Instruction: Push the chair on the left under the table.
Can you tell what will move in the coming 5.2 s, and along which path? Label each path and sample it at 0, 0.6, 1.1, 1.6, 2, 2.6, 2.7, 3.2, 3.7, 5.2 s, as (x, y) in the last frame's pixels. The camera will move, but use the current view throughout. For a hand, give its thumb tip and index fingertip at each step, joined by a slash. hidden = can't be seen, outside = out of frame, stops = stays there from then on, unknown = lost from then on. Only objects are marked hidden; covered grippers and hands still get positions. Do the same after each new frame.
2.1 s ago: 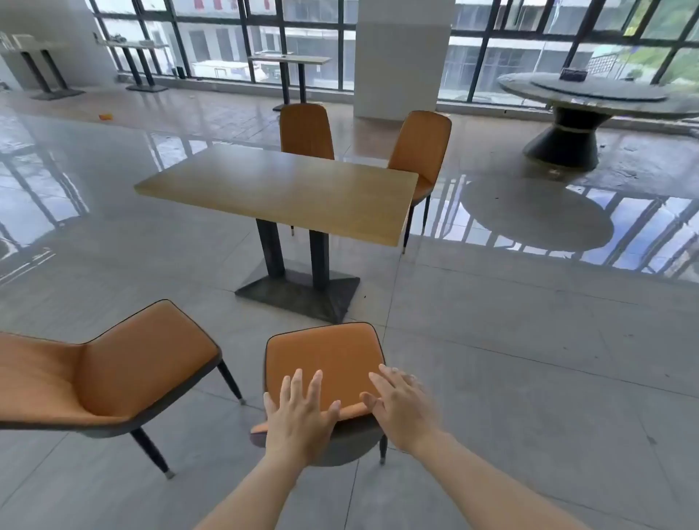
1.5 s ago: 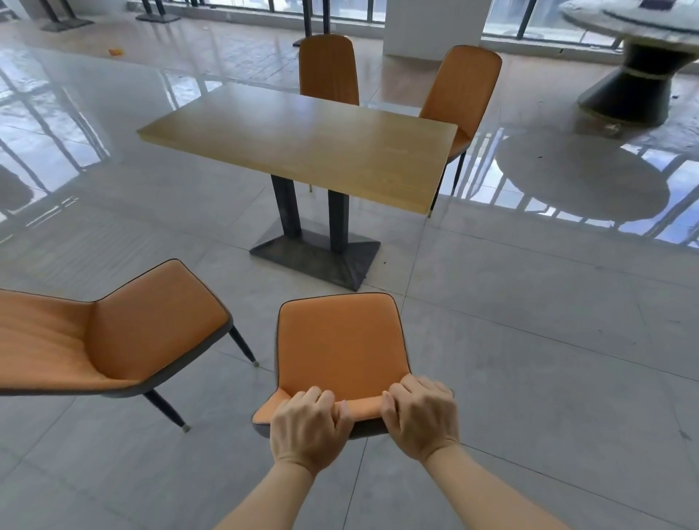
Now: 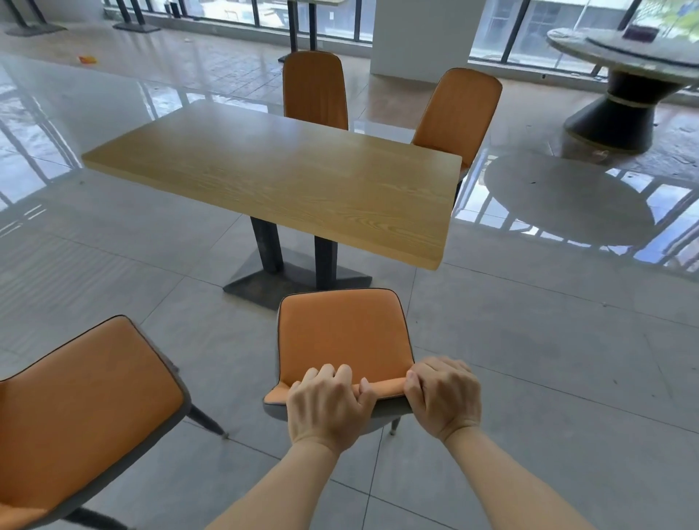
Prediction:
orange chair with grey back: (344, 355) (354, 325) (351, 319) (355, 323) (357, 324) (354, 340) stops
left hand: (360, 380)/(342, 400) (383, 334)/(369, 353) (380, 323)/(368, 341) (380, 316)/(366, 338) (380, 321)/(368, 336) (276, 384)/(253, 345) (229, 408)/(202, 363) outside outside outside
right hand: (414, 369)/(420, 386) (426, 323)/(433, 339) (423, 311)/(430, 327) (420, 312)/(431, 331) (417, 305)/(422, 323) (347, 321)/(345, 298) (307, 335)/(307, 309) outside outside outside

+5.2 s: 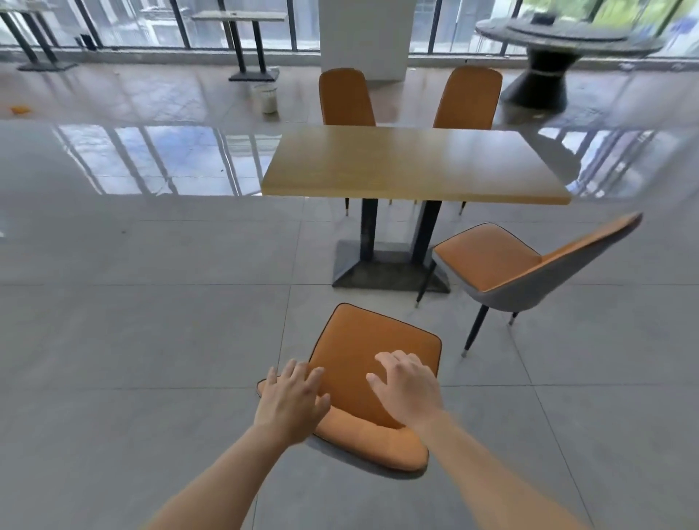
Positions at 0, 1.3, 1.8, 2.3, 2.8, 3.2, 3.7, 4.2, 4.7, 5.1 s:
orange chair with grey back: (360, 388) (368, 364) (374, 336) (371, 309) (365, 284) (361, 270) (360, 269) (362, 267) (359, 264) (347, 267)
left hand: (331, 391)/(322, 366) (336, 367)/(321, 381) (360, 336)/(347, 350) (356, 293)/(342, 311) (339, 262)/(329, 271) (333, 245)/(323, 254) (335, 246)/(324, 252) (334, 243)/(325, 250) (317, 237)/(315, 241) (259, 213)/(259, 205)
right hand: (368, 368)/(375, 352) (384, 379)/(390, 399) (407, 338)/(415, 356) (396, 302)/(404, 321) (377, 267)/(383, 283) (368, 249)/(375, 266) (370, 247)/(374, 265) (370, 248)/(375, 267) (367, 242)/(372, 249) (312, 214)/(320, 210)

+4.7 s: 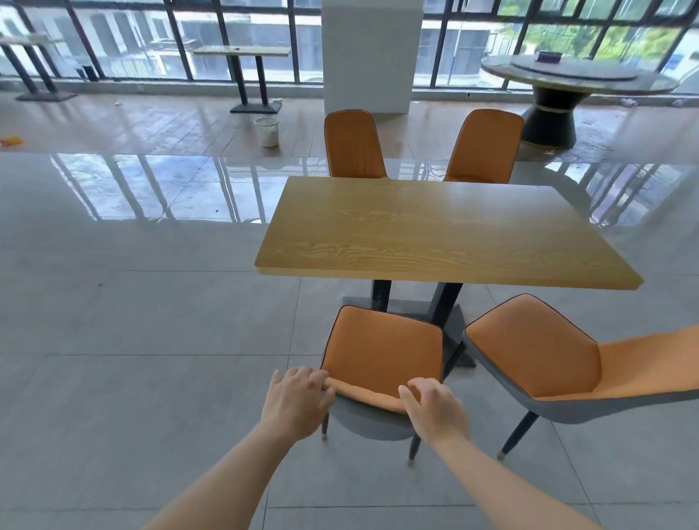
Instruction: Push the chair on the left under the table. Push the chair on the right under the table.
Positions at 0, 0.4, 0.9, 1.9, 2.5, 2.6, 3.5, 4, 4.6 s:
left hand: (331, 383)/(327, 378) (246, 352)/(247, 330) (143, 297)/(142, 268) (92, 206)/(86, 195) (96, 171)/(96, 163) (109, 164)/(108, 156) (186, 119)/(188, 116) (230, 103)/(233, 100) (287, 91)/(292, 89)
right hand: (403, 386)/(407, 389) (325, 353)/(335, 340) (208, 285)/(236, 263) (137, 194)/(154, 187) (128, 168)/(146, 166) (140, 164)/(156, 162) (209, 121)/(221, 122) (248, 108)/(258, 110) (299, 96)/(308, 100)

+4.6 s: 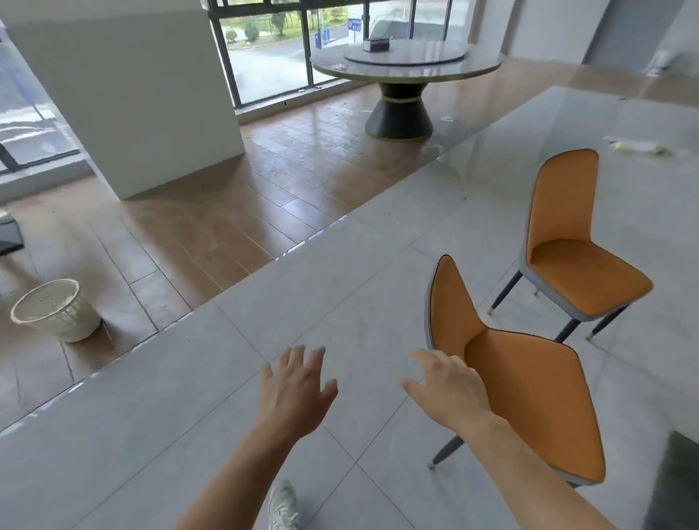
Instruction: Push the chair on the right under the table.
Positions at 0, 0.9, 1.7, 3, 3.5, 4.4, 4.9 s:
orange chair with grey back: (508, 372) (508, 372) (489, 351) (482, 358) (509, 371) (561, 412) (588, 435)
left hand: (334, 374)/(321, 342) (406, 250)/(416, 235) (444, 261)/(454, 264) (451, 268)/(449, 282) (480, 279)/(473, 287) (537, 329)/(527, 336) (560, 352)/(543, 352)
right hand: (401, 375)/(416, 356) (431, 276)/(452, 277) (450, 295)/(441, 305) (435, 297)/(414, 307) (463, 318)/(441, 323) (526, 375)/(504, 383) (562, 417)/(541, 418)

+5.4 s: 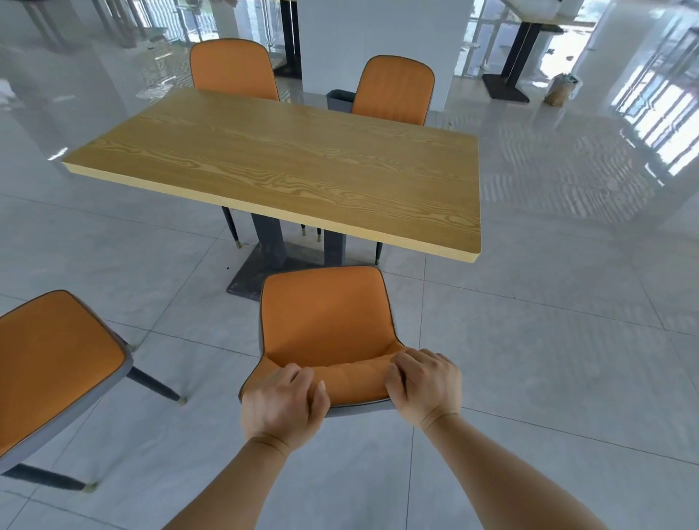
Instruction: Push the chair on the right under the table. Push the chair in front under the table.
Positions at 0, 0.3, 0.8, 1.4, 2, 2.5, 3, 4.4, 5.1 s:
orange chair with grey back: (329, 339) (331, 326) (331, 322) (330, 321) (331, 318) (298, 320) stops
left hand: (311, 376)/(305, 393) (313, 350)/(306, 368) (315, 343)/(306, 358) (318, 339)/(311, 354) (325, 335)/(322, 316) (303, 346)/(293, 308) (149, 411)/(130, 356) unknown
right hand: (398, 363)/(405, 380) (394, 341)/(399, 357) (393, 332)/(400, 348) (392, 335)/(397, 350) (385, 330)/(383, 320) (360, 330)/(363, 306) (266, 372)/(274, 324) unknown

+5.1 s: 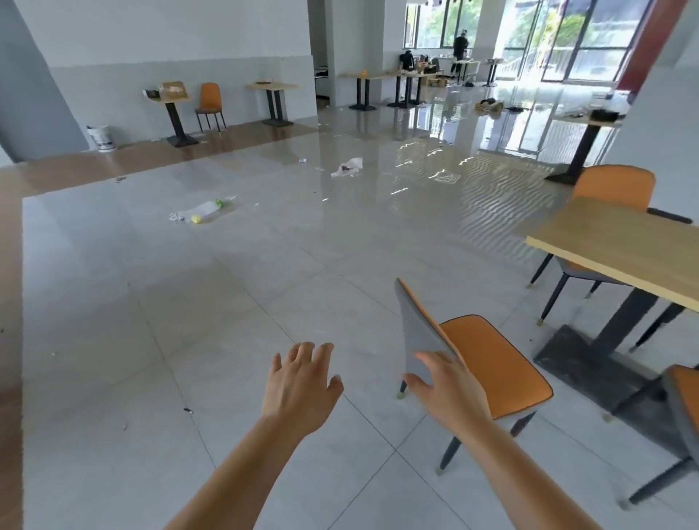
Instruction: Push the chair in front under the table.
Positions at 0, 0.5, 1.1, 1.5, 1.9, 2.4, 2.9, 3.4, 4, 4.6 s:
orange chair with grey back: (459, 361) (459, 361) (467, 371) (465, 376) (472, 375) (496, 360) (511, 349) (527, 342) (540, 336) (544, 335)
left hand: (337, 369)/(328, 340) (378, 297)/(378, 279) (418, 287)/(419, 285) (418, 288)/(414, 297) (432, 293)/(420, 292) (465, 282)/(452, 284) (483, 270)/(470, 275) (505, 262)/(489, 266) (525, 257)/(510, 257) (539, 255)/(525, 261)
right hand: (407, 369)/(416, 348) (428, 315)/(435, 309) (433, 307)/(431, 327) (435, 306)/(432, 328) (449, 310)/(446, 324) (485, 293)/(485, 311) (503, 275)/(504, 296) (527, 273)/(526, 287) (548, 270)/(548, 284) (559, 265)/(560, 282)

